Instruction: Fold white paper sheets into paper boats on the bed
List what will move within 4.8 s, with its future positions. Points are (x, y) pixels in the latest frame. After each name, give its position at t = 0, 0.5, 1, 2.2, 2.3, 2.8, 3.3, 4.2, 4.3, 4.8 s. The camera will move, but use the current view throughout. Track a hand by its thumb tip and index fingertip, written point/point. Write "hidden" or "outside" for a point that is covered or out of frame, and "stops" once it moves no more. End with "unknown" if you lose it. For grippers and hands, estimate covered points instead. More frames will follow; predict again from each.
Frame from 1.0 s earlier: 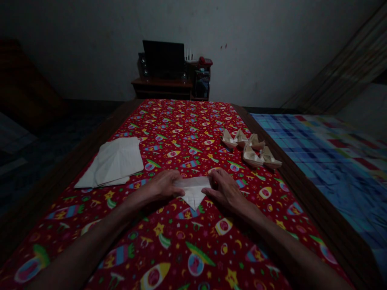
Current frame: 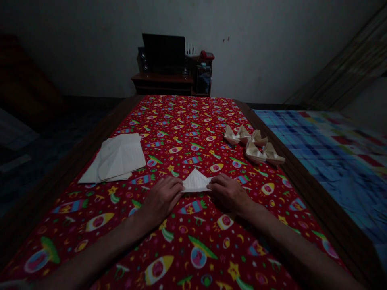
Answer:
folded white paper sheet: (196, 182) (195, 181) (196, 180) (195, 182) (195, 182) (191, 181) (190, 176) (191, 174) (193, 178) (194, 182)
left hand: (182, 192)/(185, 193) (181, 184)/(178, 190) (182, 186)/(193, 179) (175, 204)/(183, 189) (173, 203)/(181, 189) (176, 187)/(182, 184) (180, 182)/(178, 165) unknown
right hand: (210, 191)/(209, 191) (211, 180)/(214, 187) (210, 179)/(215, 185) (216, 201)/(204, 192) (215, 199)/(205, 192) (200, 189)/(196, 187) (201, 182)/(198, 183) (199, 179)/(196, 172) (201, 178)/(198, 172) (205, 183)/(202, 179)

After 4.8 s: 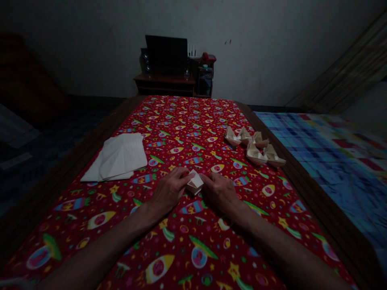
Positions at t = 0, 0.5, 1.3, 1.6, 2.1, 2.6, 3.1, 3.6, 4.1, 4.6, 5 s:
folded white paper sheet: (195, 182) (196, 186) (195, 188) (195, 187) (194, 186) (195, 189) (194, 190) (195, 190) (197, 191) (194, 191) (194, 190)
left hand: (187, 182)/(196, 176) (191, 192)/(195, 191) (184, 191)/(195, 178) (185, 191)/(193, 176) (185, 193)/(188, 191) (184, 189)/(183, 193) (184, 186)/(181, 190) (183, 187)/(184, 181) (183, 195)/(197, 187) (172, 201)/(190, 190) (173, 192)/(184, 189)
right hand: (206, 183)/(202, 180) (208, 185)/(206, 185) (204, 185)/(199, 181) (206, 186)/(200, 182) (204, 189)/(200, 187) (205, 187)/(204, 190) (204, 186)/(206, 191) (206, 187)/(209, 191) (208, 189)/(210, 190) (213, 207)/(198, 192) (206, 197)/(200, 194)

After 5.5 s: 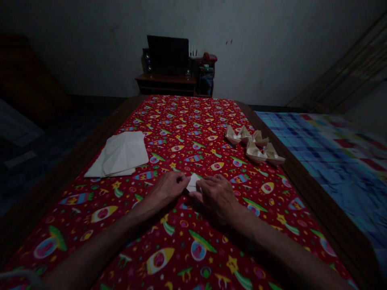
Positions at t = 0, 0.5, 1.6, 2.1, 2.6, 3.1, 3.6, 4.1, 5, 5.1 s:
left hand: (189, 177)/(183, 188) (195, 178)/(195, 173) (186, 188)/(186, 189) (185, 185)/(187, 187) (189, 198)/(190, 196) (182, 187)/(180, 193) (183, 188)/(181, 193) (183, 191)/(177, 194) (189, 200)/(195, 186) (188, 200)/(195, 186)
right hand: (194, 191)/(201, 193) (201, 172)/(198, 181) (201, 196)/(193, 196) (199, 202)/(194, 196) (195, 193)/(192, 193) (196, 182)/(197, 185) (195, 181)/(197, 184) (194, 180)/(199, 183) stops

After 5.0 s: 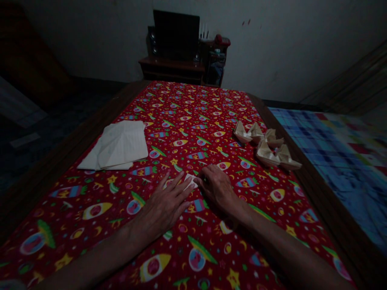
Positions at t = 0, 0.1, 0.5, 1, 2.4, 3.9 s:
folded white paper sheet: (190, 181) (190, 181) (193, 182) (190, 183) (198, 173) (196, 182)
left hand: (190, 202)/(197, 186) (189, 201)/(197, 187) (180, 201)/(190, 191) (178, 202)/(188, 194) (192, 177)/(201, 161) (191, 177)/(198, 175)
right hand: (198, 178)/(201, 181) (199, 179)/(202, 182) (206, 180)/(209, 183) (198, 186)/(197, 190) (203, 178)/(199, 179) (203, 179)/(200, 179)

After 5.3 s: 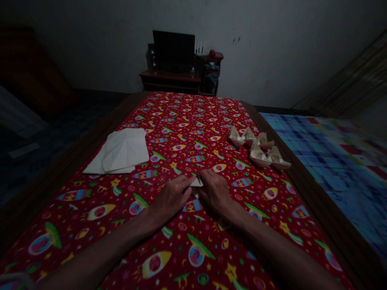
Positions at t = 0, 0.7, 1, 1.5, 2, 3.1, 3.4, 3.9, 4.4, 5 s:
folded white paper sheet: (196, 184) (197, 182) (198, 184) (197, 188) (196, 188) (197, 190) (196, 189) (197, 192) (198, 192) (197, 195)
left hand: (189, 185)/(198, 179) (191, 186)/(197, 182) (190, 187)/(197, 181) (191, 191)/(199, 181) (186, 196)/(194, 185) (188, 206)/(199, 191) (185, 212)/(197, 202) (193, 182)/(194, 183) (196, 183)/(198, 185) (196, 183)/(198, 184)
right hand: (203, 186)/(199, 180) (204, 186)/(200, 177) (205, 186)/(201, 183) (207, 191)/(198, 179) (202, 200)/(198, 186) (202, 196)/(198, 185) (205, 203)/(199, 194) (200, 188)/(200, 184) (202, 184)/(198, 186) (202, 185)/(200, 189)

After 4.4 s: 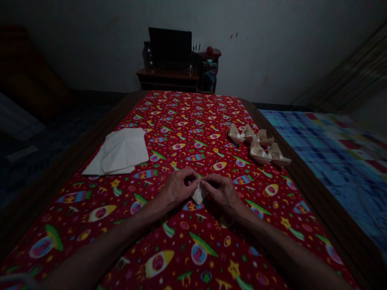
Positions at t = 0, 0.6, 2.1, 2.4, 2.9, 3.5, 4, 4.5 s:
folded white paper sheet: (198, 191) (198, 194) (199, 178) (202, 175) (199, 184) (196, 181) stops
left hand: (197, 182)/(199, 184) (196, 182)/(198, 182) (180, 174)/(180, 176) (189, 176)/(194, 172) (194, 177)/(195, 176) (187, 174)/(188, 177) (184, 175)/(190, 172) (194, 175)/(195, 173)
right hand: (202, 183)/(199, 184) (203, 183)/(201, 188) (217, 173)/(216, 177) (217, 175)/(216, 178) (214, 180)/(211, 184) (209, 184)/(209, 188) (210, 180)/(210, 185) (208, 179)/(209, 183)

